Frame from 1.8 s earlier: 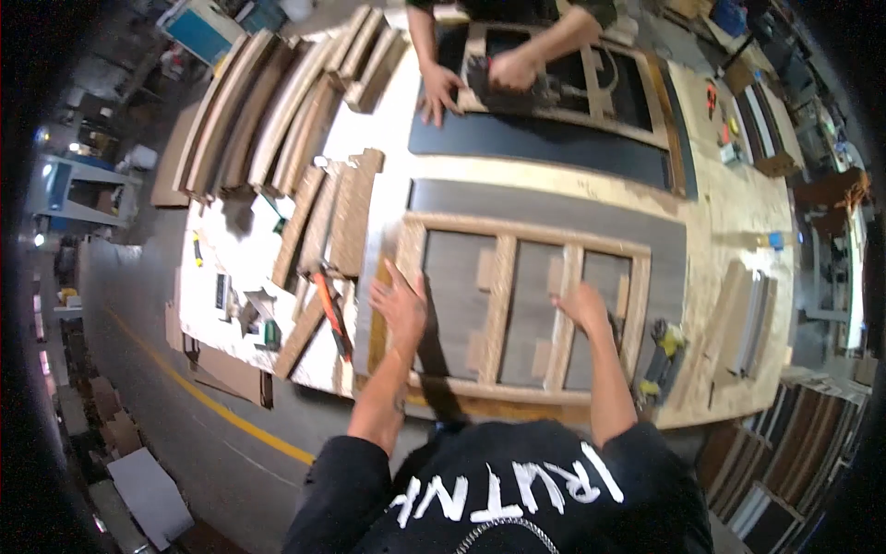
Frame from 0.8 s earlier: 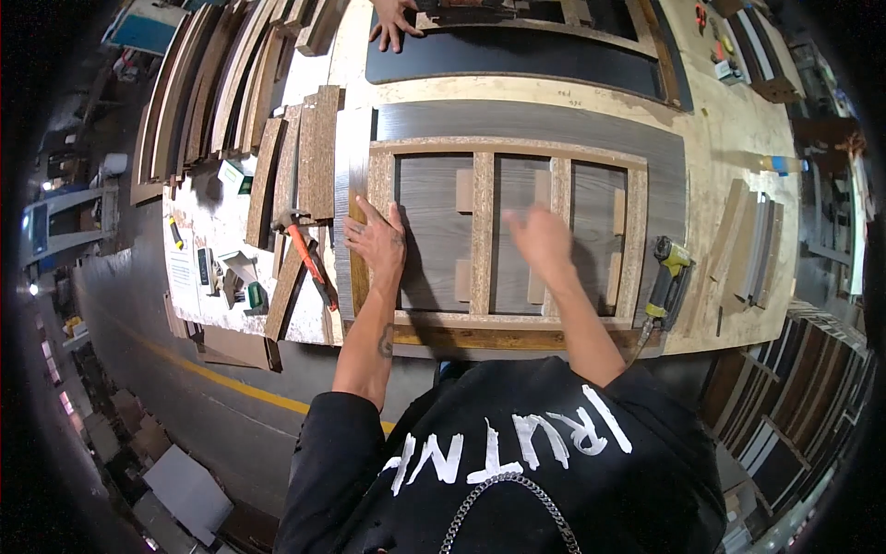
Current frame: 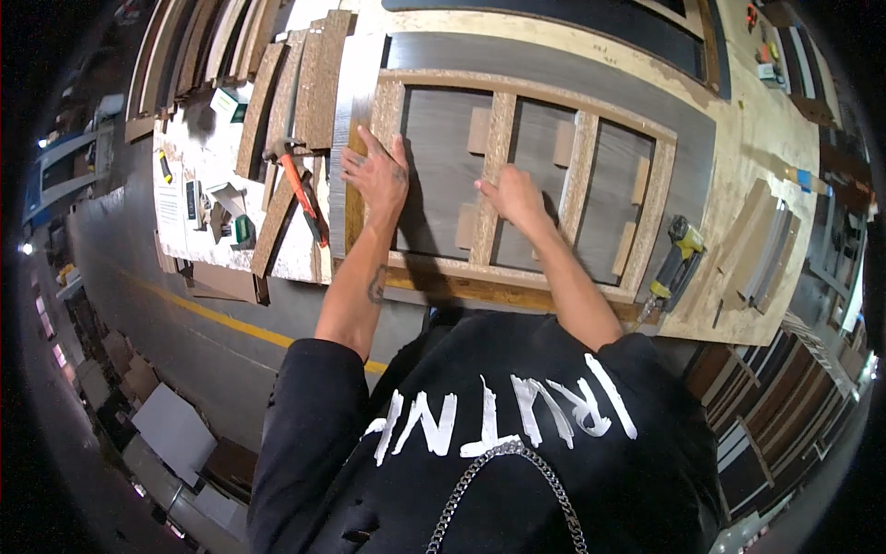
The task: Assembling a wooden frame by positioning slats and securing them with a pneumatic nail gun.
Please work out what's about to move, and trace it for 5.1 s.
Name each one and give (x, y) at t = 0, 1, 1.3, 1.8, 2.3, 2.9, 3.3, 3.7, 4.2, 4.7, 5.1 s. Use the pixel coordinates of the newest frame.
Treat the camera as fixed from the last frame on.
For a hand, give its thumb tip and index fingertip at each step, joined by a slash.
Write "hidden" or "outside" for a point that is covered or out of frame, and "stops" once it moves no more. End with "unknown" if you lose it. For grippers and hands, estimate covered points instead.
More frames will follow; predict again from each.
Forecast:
particleboard cross slat: (576, 184) (573, 190) (566, 210) (566, 210) (566, 210) (566, 210) (566, 210) (566, 210) (566, 210) (566, 210) (568, 196)
left hand: (399, 139)/(358, 130) (392, 138)/(354, 123) (395, 149)/(357, 139) (395, 144)/(356, 133) (395, 146)/(358, 136) (396, 143)/(354, 136) (396, 138)/(350, 136) (521, 164)/(478, 129) (506, 165)/(472, 134) (545, 122)/(536, 88) (541, 115)/(534, 86)
right hand: (482, 180)/(504, 183) (564, 149)/(583, 159) (543, 109)/(561, 86) (522, 110)/(532, 87) (524, 113)/(532, 90) (523, 113)/(533, 89) (521, 108)/(530, 87) (538, 109)/(540, 84) (539, 113)/(538, 85) (560, 105)/(555, 66) (570, 172)/(590, 169)

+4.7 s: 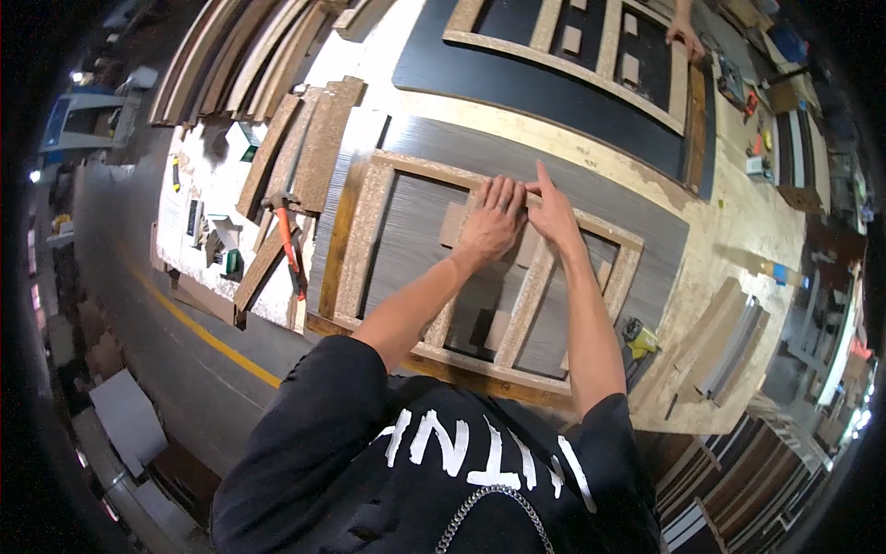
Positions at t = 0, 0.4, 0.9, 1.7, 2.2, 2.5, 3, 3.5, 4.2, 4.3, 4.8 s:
left hand: (519, 217)/(517, 184) (517, 210)/(515, 182) (515, 215)/(516, 188) (507, 210)/(511, 179) (514, 212)/(512, 184) (531, 211)/(532, 186) (531, 224)/(535, 201) (531, 213)/(534, 189) (536, 214)/(539, 190) stops
right hand: (536, 203)/(538, 163) (535, 268)/(556, 266) (525, 289)/(543, 294) (563, 203)/(583, 186) (541, 209)/(546, 200) (550, 205)/(548, 195) (570, 166)/(578, 138) (527, 233)/(541, 222) (513, 292)/(544, 289) (516, 293)/(544, 290) (450, 322)/(458, 294)

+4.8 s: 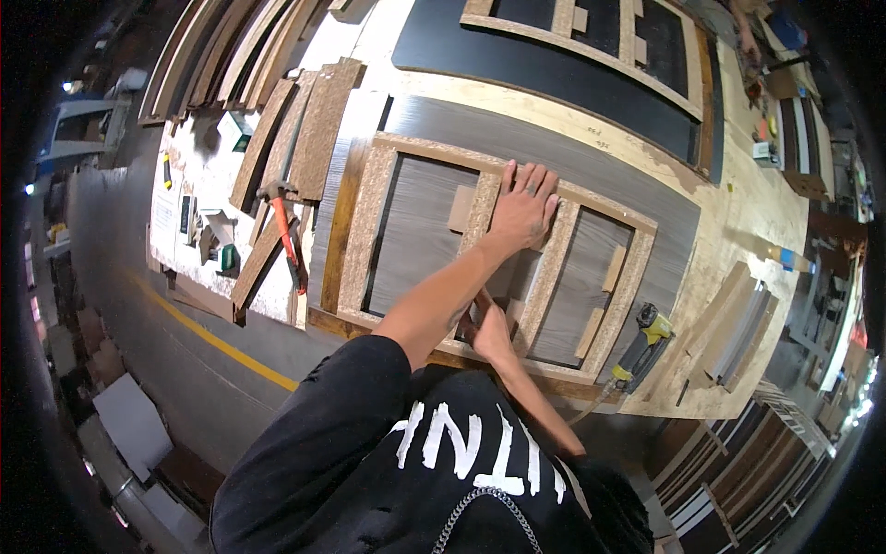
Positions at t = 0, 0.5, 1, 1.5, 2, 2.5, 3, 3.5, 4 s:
right hand: (460, 314)/(468, 284) (545, 290)/(559, 281) (533, 287)/(550, 288) (527, 340)/(540, 327) (528, 323)/(547, 304) (568, 258)/(575, 244) (564, 239)/(577, 218) (557, 253)/(573, 221) (519, 359)/(545, 326)

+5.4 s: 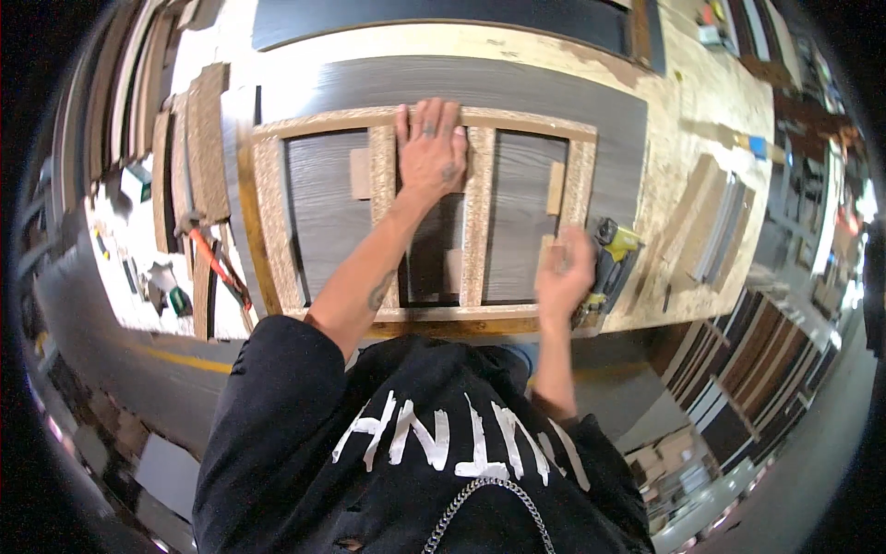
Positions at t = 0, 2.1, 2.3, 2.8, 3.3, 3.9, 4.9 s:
yellow pneumatic nail gun: (609, 260) (536, 139) (533, 140) (529, 142) (517, 342) (501, 339) (441, 350)
left hand: (456, 131)/(453, 104) (473, 151)/(467, 110) (474, 151)/(468, 109) (472, 148)/(468, 108) (479, 128)/(468, 92) (471, 124)/(459, 93) (481, 127)/(468, 91)
right hand: (552, 245)/(565, 227) (567, 159)/(553, 141) (563, 162)/(548, 141) (559, 165)/(549, 140) (534, 354)/(531, 329) (516, 348)/(510, 317) (458, 365)/(441, 327)

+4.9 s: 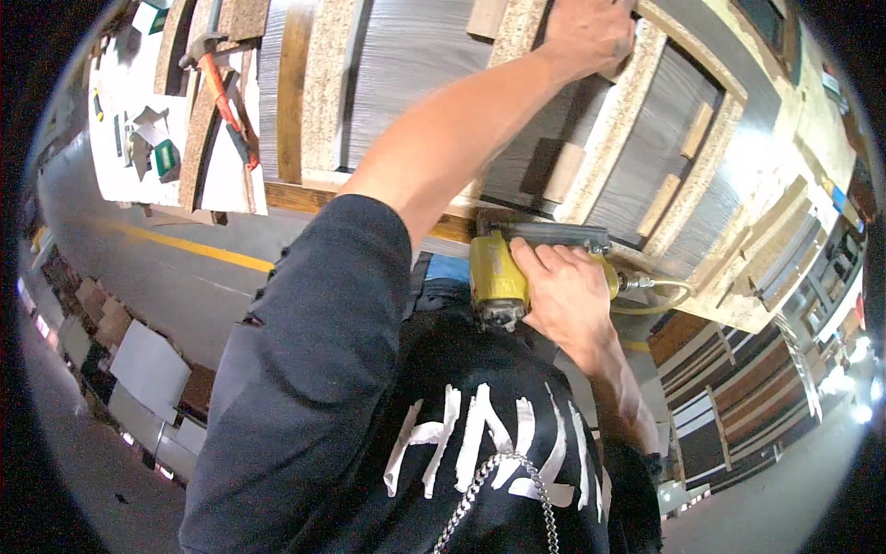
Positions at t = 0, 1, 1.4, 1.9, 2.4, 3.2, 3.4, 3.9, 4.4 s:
yellow pneumatic nail gun: (519, 274) (498, 259) (496, 257) (491, 256) (486, 254) (644, 27) outside outside outside
left hand: (630, 23)/outside (629, 23)/outside (627, 22)/outside (620, 21)/outside (618, 28)/outside (633, 42)/outside (635, 43)/(624, 5) (627, 40)/(616, 13) (628, 47)/(625, 13)
right hand: (526, 299)/(520, 243) (502, 288)/(499, 224) (502, 290)/(498, 224) (495, 289)/(494, 225) (504, 271)/(502, 241) (641, 60)/(646, 36) (592, 24)/(592, 6) outside (589, 20)/(605, 11)

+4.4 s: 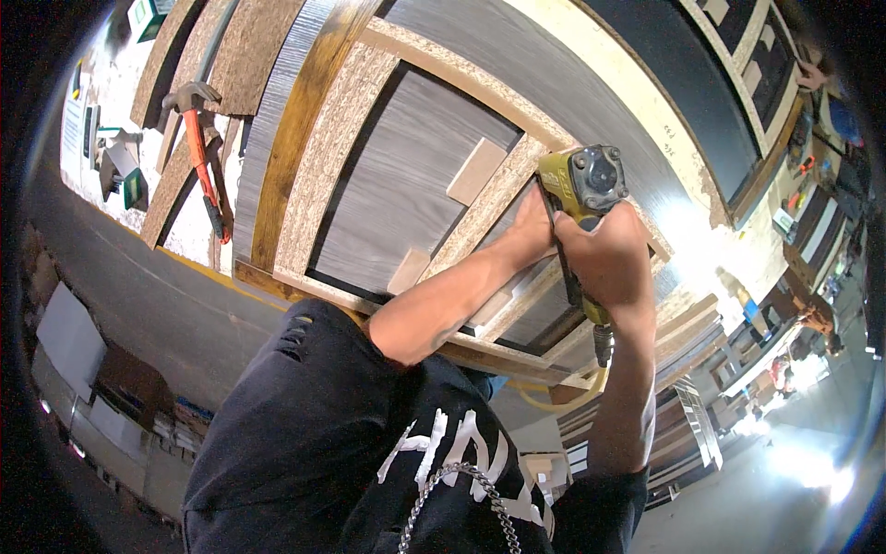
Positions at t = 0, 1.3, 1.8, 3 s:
left hand: (590, 209)/(604, 176) (603, 207)/(609, 177) (609, 207)/(611, 180) (600, 201)/(608, 182)
right hand: (564, 219)/(583, 205) (603, 229)/(597, 180) (593, 223)/(594, 184) (599, 220)/(593, 165)

